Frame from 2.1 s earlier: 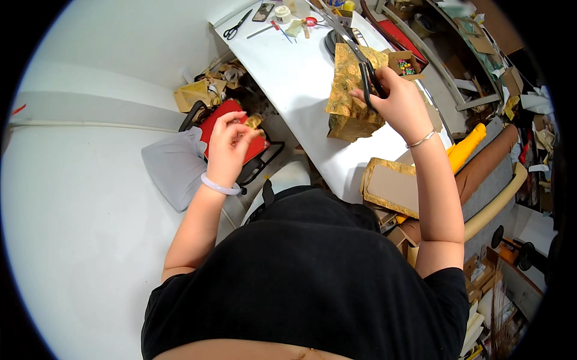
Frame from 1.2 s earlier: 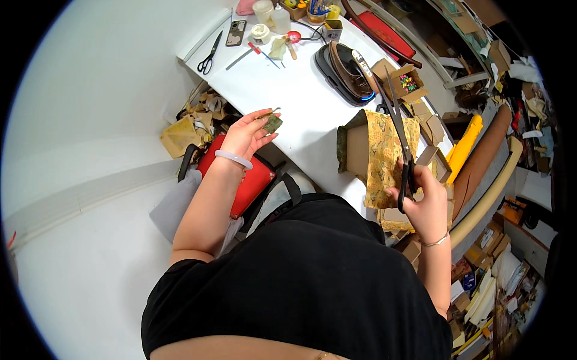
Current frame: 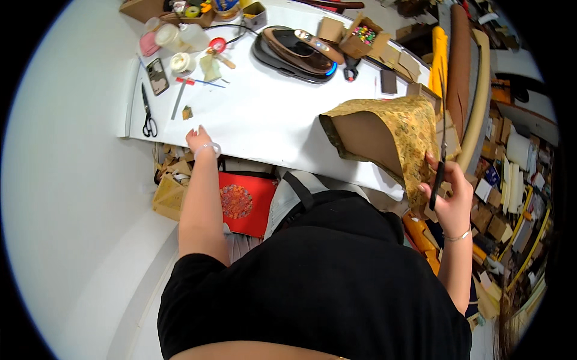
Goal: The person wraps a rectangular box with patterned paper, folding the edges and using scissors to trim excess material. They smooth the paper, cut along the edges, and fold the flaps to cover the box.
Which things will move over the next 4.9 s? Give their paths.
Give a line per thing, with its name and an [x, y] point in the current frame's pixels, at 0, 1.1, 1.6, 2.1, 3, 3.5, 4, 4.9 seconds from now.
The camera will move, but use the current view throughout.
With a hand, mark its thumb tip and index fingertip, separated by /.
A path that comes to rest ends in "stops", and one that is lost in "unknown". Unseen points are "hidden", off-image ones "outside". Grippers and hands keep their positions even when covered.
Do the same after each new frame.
cardboard box covered in gold patterned paper: [386, 144] [364, 139] [386, 149] [394, 147] [415, 157] [397, 148] stops
large black-handled scissors: [443, 144] [384, 163] [362, 150] [361, 151] [367, 155] stops
left hand: [200, 126]/[193, 130] [344, 131]/[347, 92] [375, 149]/[367, 101] [407, 125]/[386, 102] [414, 136]/[428, 127] [415, 142]/[421, 119] [400, 147]/[412, 144] [412, 171]/[413, 163]
right hand: [420, 185]/[437, 166] [373, 177]/[378, 183] [351, 170]/[359, 170] [345, 168]/[353, 169] [386, 144]/[380, 143] [373, 186]/[379, 176] [370, 182]/[378, 176] [371, 180]/[378, 178]

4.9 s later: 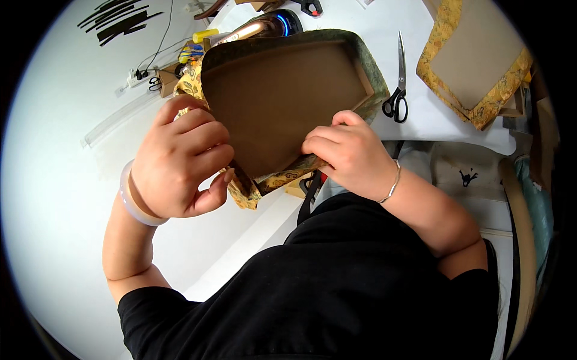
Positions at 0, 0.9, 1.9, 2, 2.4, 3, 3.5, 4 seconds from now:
cardboard box covered in gold patterned paper: [278, 110] [221, 142] [237, 194] [235, 198] [231, 162] [239, 163] [231, 169] [224, 174]
left hand: [216, 174]/[219, 159] [145, 251]/[138, 249] [183, 212]/[184, 213] [182, 213]/[181, 214] [208, 189]/[183, 177] [234, 184]/[222, 164] [231, 184]/[219, 165] [234, 191]/[224, 179]
right hand: [320, 156]/[316, 153] [267, 199]/[258, 200] [304, 204]/[298, 204] [304, 205]/[299, 206] [302, 170]/[291, 166] [287, 176]/[276, 148] [251, 170]/[258, 164] [262, 207]/[261, 180]

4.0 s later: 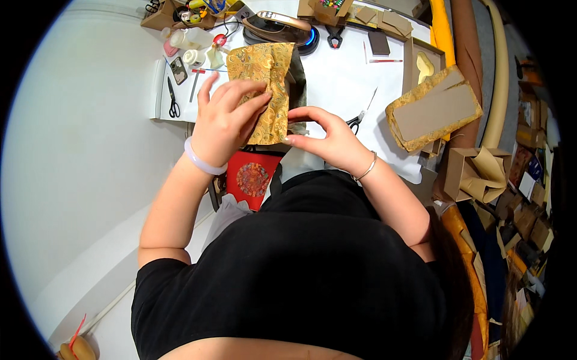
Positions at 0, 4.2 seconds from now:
left hand: [259, 113]/[266, 96] [271, 127]/[256, 101]

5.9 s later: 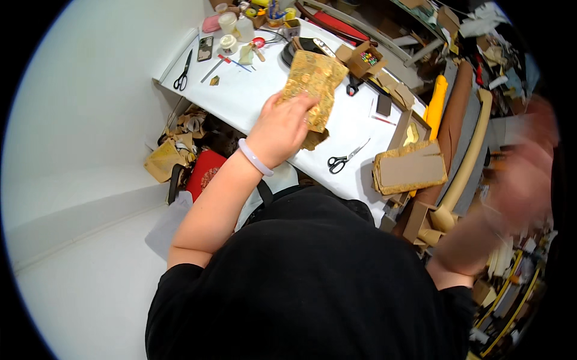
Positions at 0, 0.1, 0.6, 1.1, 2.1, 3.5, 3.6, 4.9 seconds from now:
cardboard box covered in gold patterned paper: [312, 92] [318, 93] [304, 94] [337, 159] [305, 115] [266, 100] [270, 98] [236, 96]
chair with red cushion and black armrests: [206, 173] [206, 173] [206, 173] [206, 173] [272, 225] [275, 197] stops
left hand: [301, 120]/[317, 101] [307, 121]/[322, 101] [296, 116]/[309, 96] [173, 166]/[169, 161] [190, 152]/[189, 158] [259, 112]/[266, 76] [259, 113]/[265, 76] [237, 90]/[229, 77]

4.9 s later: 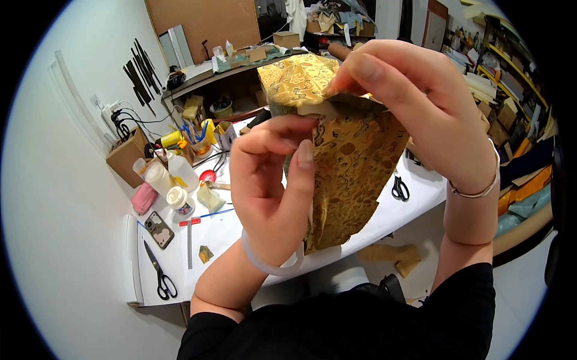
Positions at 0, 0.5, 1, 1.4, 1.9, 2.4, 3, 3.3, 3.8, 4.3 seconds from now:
cardboard box covered in gold patterned paper: [341, 153] [351, 155] [357, 145] [365, 139] [370, 136] [366, 131] [367, 133] [372, 133] [386, 144] [373, 147]
left hand: [319, 154]/[289, 135] [329, 152]/[279, 114] [314, 101]/[313, 79] [309, 90]/[320, 82] [317, 78]/[331, 38] [317, 82]/[305, 13] [362, 156]/[364, 113] [364, 147]/[367, 115] [354, 134]/[365, 112] [344, 133]/[363, 111]
right hand: [352, 85]/[352, 81] [375, 110]/[370, 99] [384, 95]/[367, 86] [393, 78]/[388, 83] [405, 45]/[383, 34] [388, 155]/[387, 121] [398, 138]/[403, 104] [421, 118]/[424, 88] [405, 180]/[410, 173] [396, 192]/[403, 192]

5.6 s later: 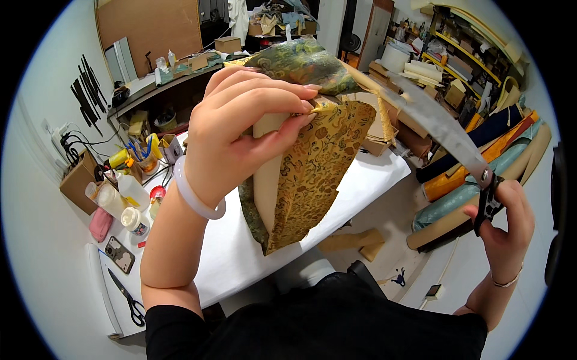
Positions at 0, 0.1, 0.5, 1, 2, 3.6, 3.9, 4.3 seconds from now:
cardboard box covered in gold patterned paper: [304, 151] [303, 153] [300, 160] [302, 161] [305, 173] [297, 175] [305, 173] [310, 162]
large black-handled scissors: [460, 148] [454, 151] [446, 142] [447, 135] [420, 115] hidden [455, 197] [341, 193]
tiny gold patterned paper trimming: hidden hidden hidden hidden [311, 107] [282, 92] [287, 92] [279, 100]
left hand: [295, 116]/[301, 108] [293, 115]/[300, 107] [294, 115]/[304, 104] [301, 111]/[305, 106] [294, 109]/[298, 104] [279, 94]/[274, 91] [276, 91]/[273, 87] [268, 97]/[264, 93]
right hand: [473, 209]/[492, 185] [480, 206]/[497, 181] [503, 195]/[508, 164] [512, 192]/[513, 159] [520, 181]/[512, 136] unknown

